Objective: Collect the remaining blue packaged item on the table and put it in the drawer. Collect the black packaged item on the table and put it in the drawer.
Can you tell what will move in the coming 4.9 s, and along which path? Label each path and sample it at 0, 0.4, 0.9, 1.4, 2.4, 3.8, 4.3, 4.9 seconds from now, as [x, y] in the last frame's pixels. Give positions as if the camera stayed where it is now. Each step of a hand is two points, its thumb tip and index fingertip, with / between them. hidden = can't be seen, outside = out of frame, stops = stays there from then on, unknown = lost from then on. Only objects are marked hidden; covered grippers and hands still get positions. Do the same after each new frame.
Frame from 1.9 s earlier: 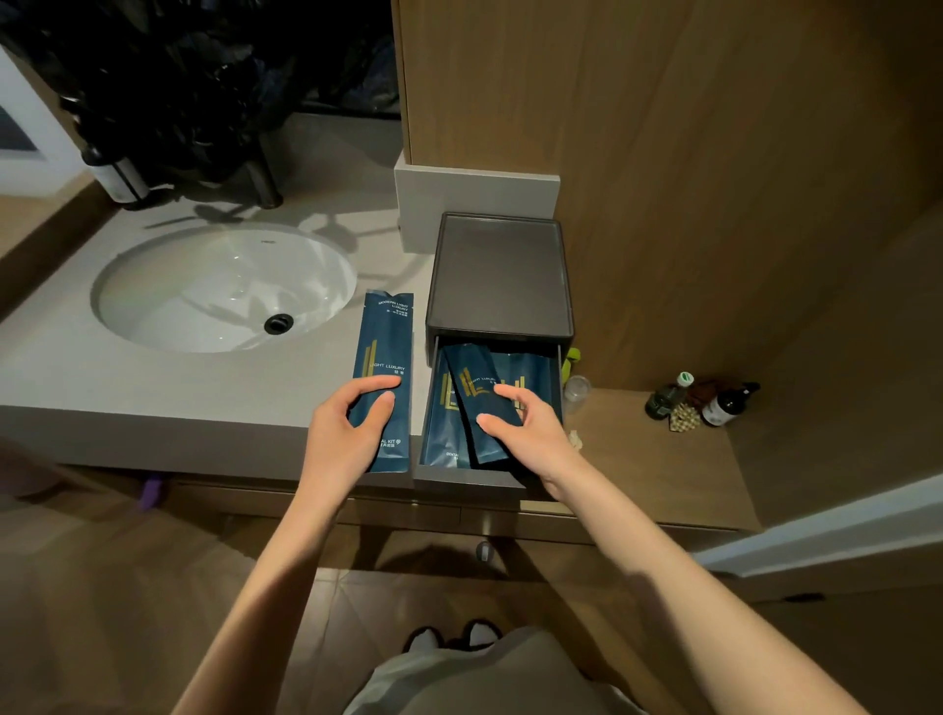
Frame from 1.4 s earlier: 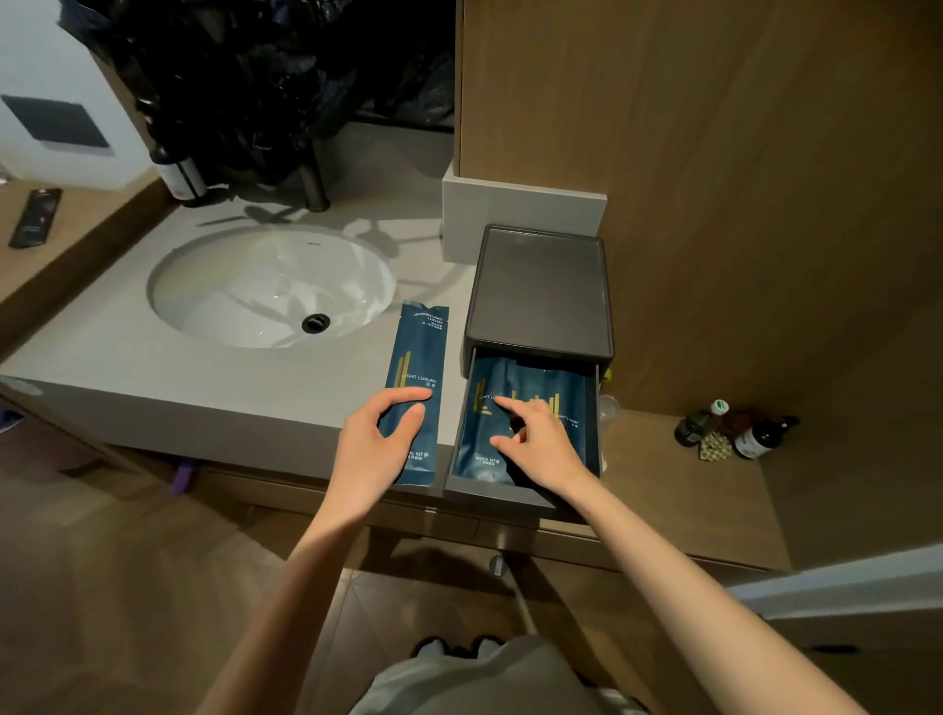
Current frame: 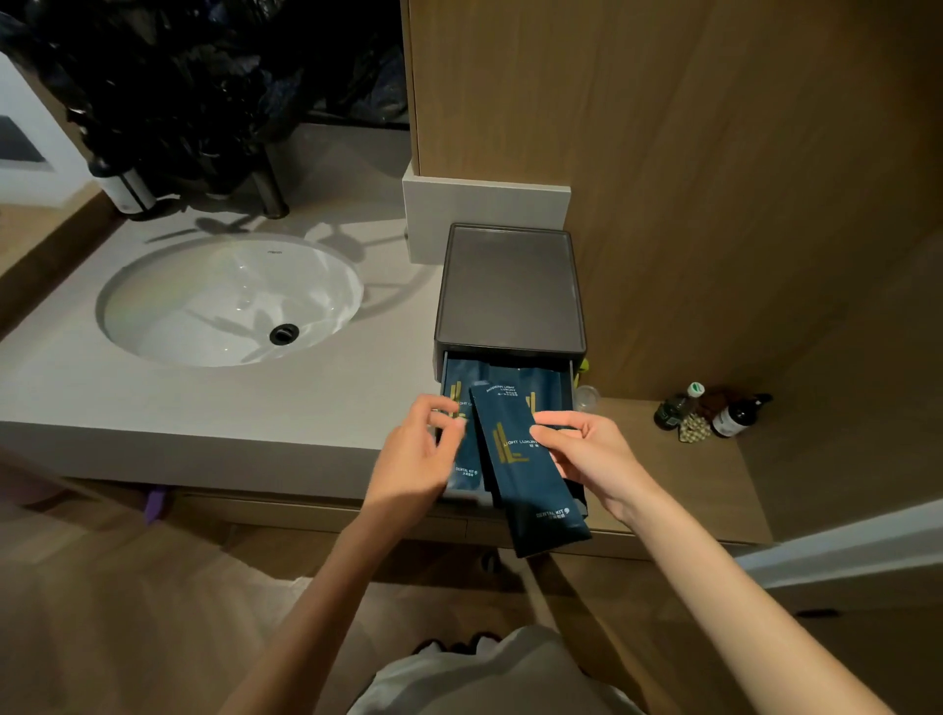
blue packet with gold logo: [523, 460] [495, 427] [497, 426] [496, 425] [503, 424] hidden hidden hidden
left hand: [460, 417]/[461, 405] [446, 421]/[429, 389] [442, 438]/[437, 397] [442, 438]/[437, 397] [444, 435]/[437, 396] outside outside outside
right hand: [530, 428]/[528, 415] [521, 402]/[521, 389] [536, 399]/[530, 383] [530, 401]/[523, 380] [482, 443]/[485, 379] outside outside outside

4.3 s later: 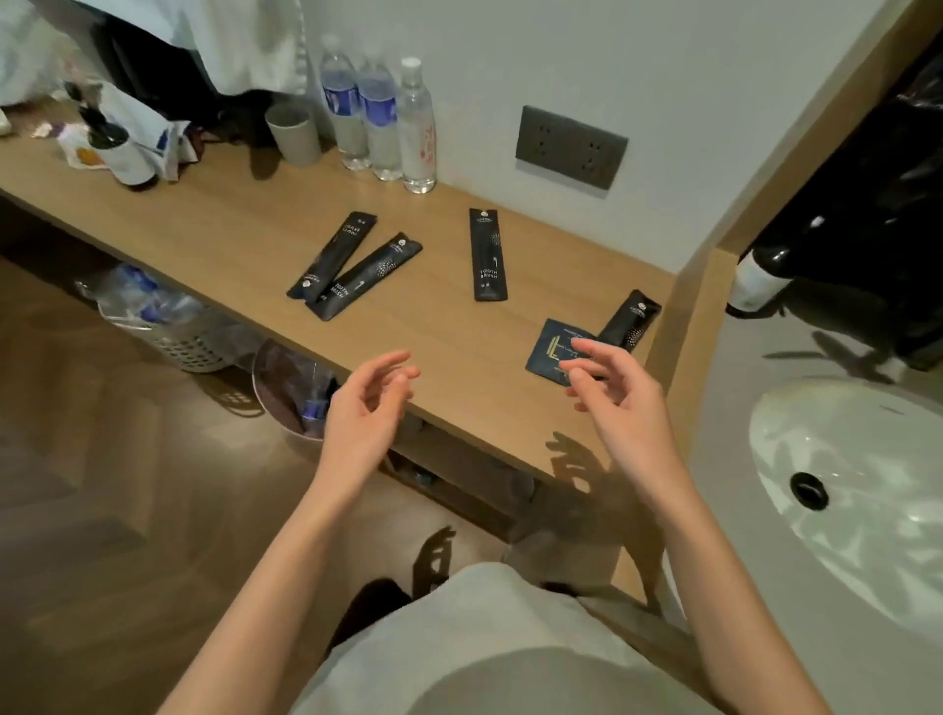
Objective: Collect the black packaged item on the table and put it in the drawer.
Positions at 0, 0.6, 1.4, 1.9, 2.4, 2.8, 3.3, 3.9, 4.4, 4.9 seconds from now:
black toothbrush packet: [626, 323] [626, 323] [615, 325] [599, 299] [497, 253] [448, 237] [433, 242] [558, 494] outside outside
black toothbrush packet: [365, 276] [365, 276] [384, 279] [370, 277] [347, 283] [348, 280] [363, 253] [507, 464] outside outside
black toothbrush packet: [333, 255] [333, 255] [333, 255] [333, 255] [339, 250] [339, 250] [360, 224] [522, 396] outside outside
left hand: [404, 373]/[407, 348] [377, 264]/[377, 242] [393, 282]/[395, 242] [388, 256]/[380, 264] [361, 259]/[348, 269] [361, 255]/[354, 269] [376, 235]/[367, 252] [537, 428]/[514, 453] outside outside
right hand: [574, 366]/[572, 338] [554, 321]/[572, 310] [586, 351]/[625, 343] [580, 316]/[591, 328] [485, 273]/[489, 273] [437, 254]/[441, 253] [421, 258]/[431, 249] [524, 507]/[542, 491] outside outside

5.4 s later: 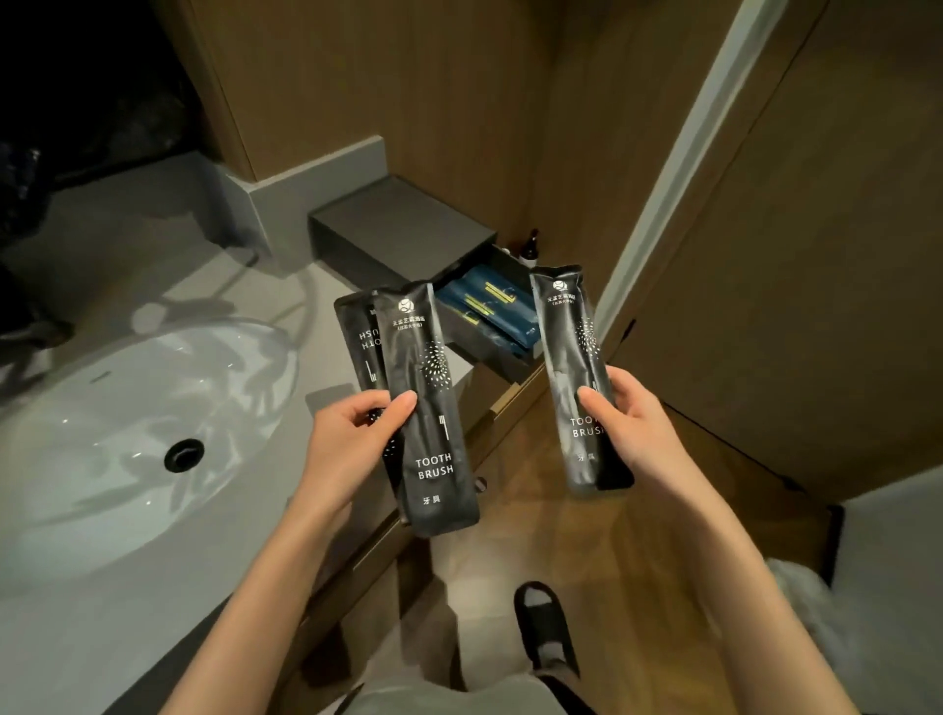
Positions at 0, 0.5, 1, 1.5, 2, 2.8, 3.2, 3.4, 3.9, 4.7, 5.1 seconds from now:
black toothbrush packet: [579, 379] [553, 296] [518, 299] [505, 305] [501, 298] [510, 307] stops
black toothbrush packet: [424, 408] [460, 341] [461, 316] [455, 308] [466, 309] [506, 290] [552, 272] [560, 277] [556, 282] [540, 280] [540, 279]
black toothbrush packet: [374, 386] [423, 333] [426, 309] [422, 302] [433, 303] [480, 284] [539, 305] [525, 312] [509, 313] [503, 308] [495, 311]
left hand: [415, 394]/[418, 418] [445, 330]/[454, 349] [444, 307]/[457, 321] [440, 298]/[451, 311] [450, 300]/[463, 317] [491, 279]/[492, 284] [531, 303]/[523, 295] [518, 309]/[504, 299] [495, 305]/[474, 292] [541, 339]/[503, 305] [531, 329]/[491, 298]
right hand: [578, 386]/[574, 366] [559, 286]/[551, 269] [522, 288]/[514, 270] [506, 296]/[497, 272] [503, 313]/[479, 289] [509, 282]/[516, 295] [548, 259]/[555, 270] [556, 263]/[561, 273] [550, 267]/[559, 276] [535, 263]/[541, 272] [538, 261]/[541, 271]

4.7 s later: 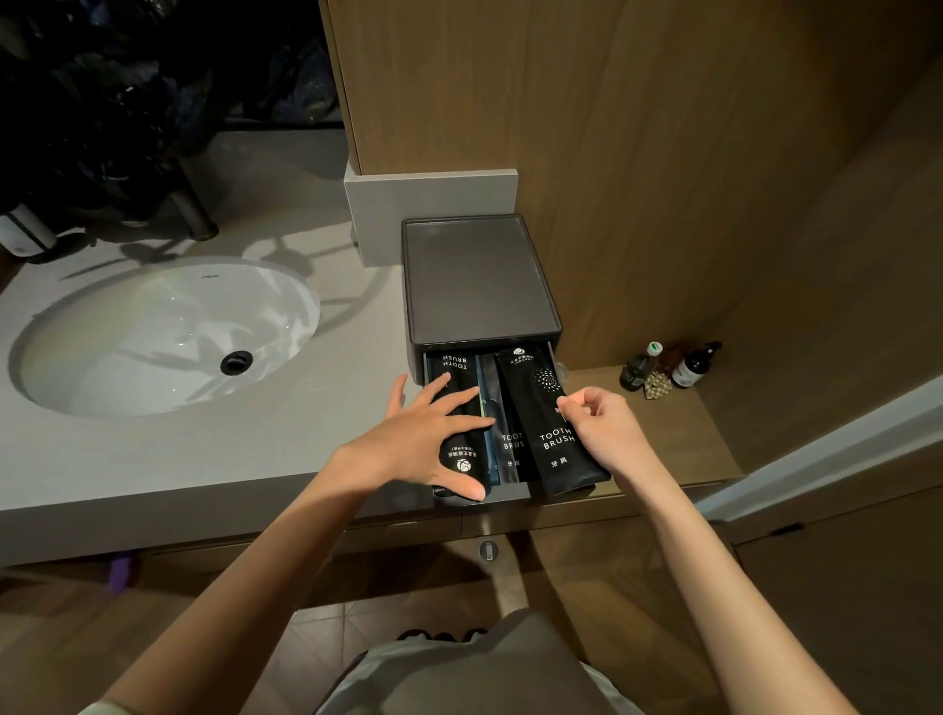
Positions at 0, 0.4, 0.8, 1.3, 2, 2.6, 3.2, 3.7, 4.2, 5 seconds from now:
black toothbrush packet: [510, 427] [510, 427] [510, 427] [510, 427] [510, 427] [507, 414] [535, 415] [571, 407] [580, 390] [622, 379]
black toothbrush packet: [548, 419] [553, 416] [556, 420] [602, 409] [576, 398] [577, 396] [562, 410] [602, 403] [610, 385] [654, 376]
black toothbrush packet: [461, 423] [458, 420] [451, 418] [457, 417] [458, 418] [459, 418] [459, 418] [459, 427] [463, 430] [538, 411]
left hand: [484, 488]/[493, 416] [491, 467]/[491, 400] [493, 460]/[480, 388] [516, 407]/[473, 392] [506, 404]/[480, 410] [498, 386]/[492, 397] [538, 420]/[531, 426] [473, 416]/[497, 402] [446, 435]/[489, 409] [535, 412]/[542, 403]
right hand: [558, 395]/[554, 410] [566, 394]/[561, 408] [572, 401]/[566, 414] [621, 400]/[613, 415] [598, 389]/[588, 399] [597, 386]/[586, 394] [574, 400]/[574, 413] [613, 396]/[618, 404] [624, 381]/[623, 387] [661, 373]/[665, 382]

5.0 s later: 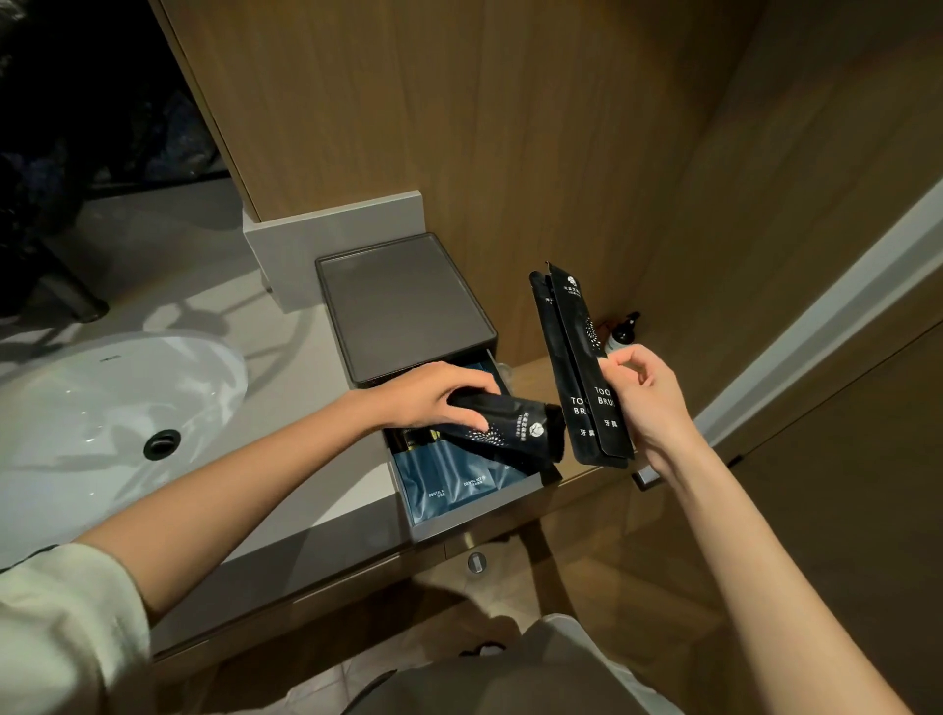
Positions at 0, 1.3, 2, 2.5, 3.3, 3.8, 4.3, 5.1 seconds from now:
black toothbrush packet: [563, 372] [528, 365] [515, 366] [512, 368] [494, 387] [427, 438] [357, 450] [349, 456]
black toothbrush packet: [589, 363] [557, 360] [542, 358] [536, 359] [519, 376] [463, 416] [490, 446] [446, 439]
black toothbrush packet: [494, 420] [439, 453] [415, 445] [407, 447] stops
left hand: [491, 421]/[496, 411] [451, 422]/[411, 382] [458, 438]/[438, 394] [438, 428]/[409, 384] [438, 385]/[431, 364] [420, 423]/[417, 412] [340, 436]/[349, 424] [330, 442]/[342, 426]
right hand: [595, 358]/[600, 366] [557, 357]/[556, 361] [539, 356]/[542, 359] [538, 357]/[539, 361] [519, 366]/[524, 372] [484, 404]/[493, 414] [498, 429]/[504, 431] [459, 420]/[461, 420]

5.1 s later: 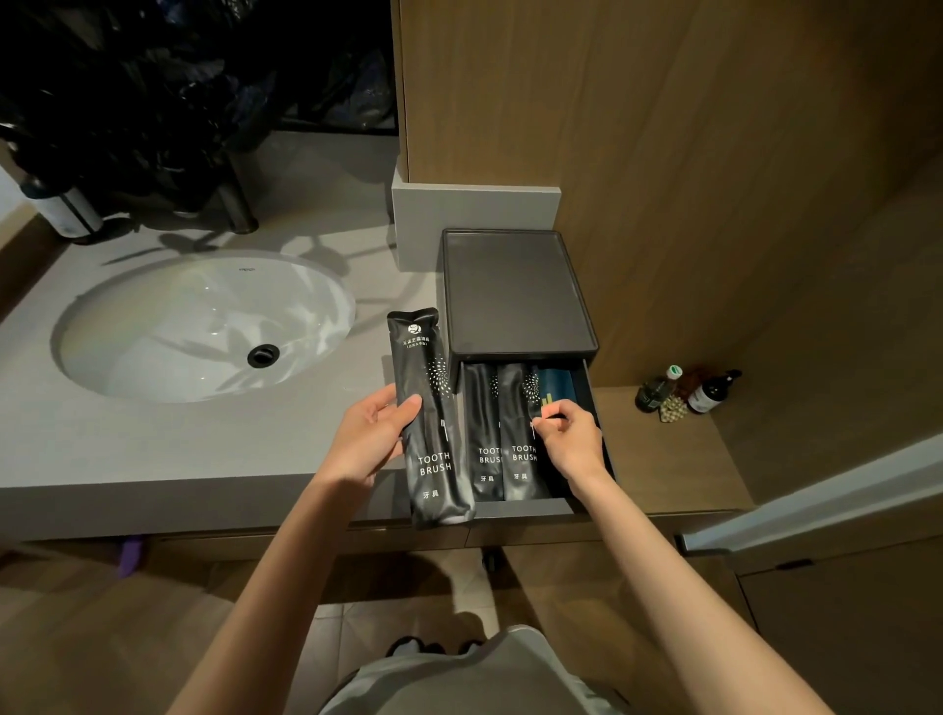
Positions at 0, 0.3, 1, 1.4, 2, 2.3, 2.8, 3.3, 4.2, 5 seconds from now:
black toothbrush packet: [429, 417] [436, 417] [456, 415] [511, 409] [590, 459] [566, 440] [541, 429] stops
left hand: [420, 398]/[434, 387] [426, 400]/[435, 388] [448, 394]/[460, 381] [505, 393]/[506, 372] [528, 434]/[535, 395] [526, 450]/[536, 416] [520, 451]/[527, 414] [514, 451]/[517, 412] [510, 465]/[514, 417] [509, 467]/[514, 414]
right hand: [537, 418]/[538, 419] [539, 420]/[541, 403] [513, 437]/[500, 388] [533, 386]/[527, 380] [596, 431]/[589, 427] [585, 409]/[581, 409] [570, 399]/[563, 387] [530, 439]/[525, 391] [530, 435]/[523, 384] [537, 445]/[524, 395]

